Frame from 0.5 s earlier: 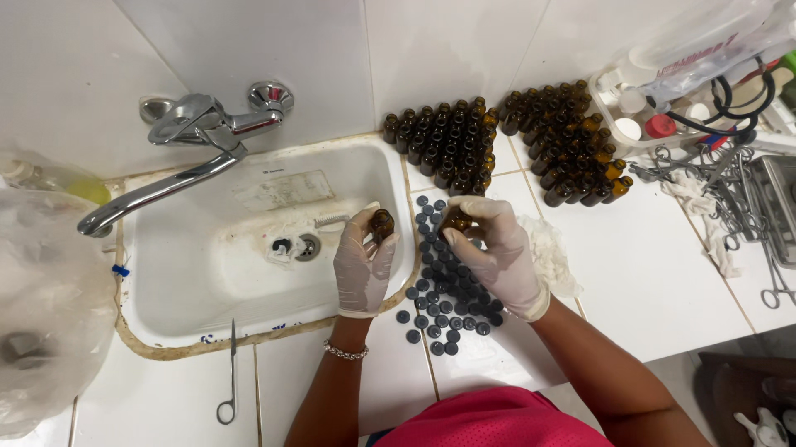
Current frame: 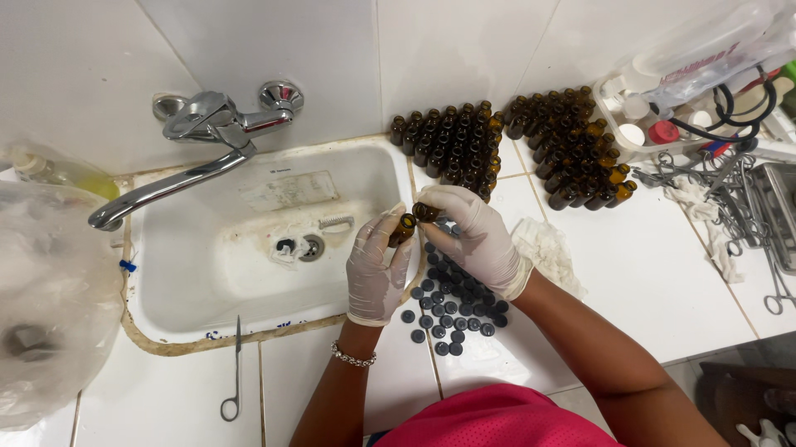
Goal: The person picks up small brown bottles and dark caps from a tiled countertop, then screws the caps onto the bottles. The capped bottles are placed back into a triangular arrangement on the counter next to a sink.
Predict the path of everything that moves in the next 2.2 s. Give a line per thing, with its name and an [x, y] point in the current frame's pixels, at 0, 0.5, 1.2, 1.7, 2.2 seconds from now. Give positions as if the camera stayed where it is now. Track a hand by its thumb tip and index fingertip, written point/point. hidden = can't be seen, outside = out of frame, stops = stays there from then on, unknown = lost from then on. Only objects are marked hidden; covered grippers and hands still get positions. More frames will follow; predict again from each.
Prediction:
small brown glass bottle: [427, 212] [429, 202] [426, 200] [420, 203] [419, 188]
right hand: [418, 225]/[417, 193] [421, 215]/[407, 202] [417, 210]/[401, 203] [411, 209]/[395, 204] [400, 218]/[393, 217]

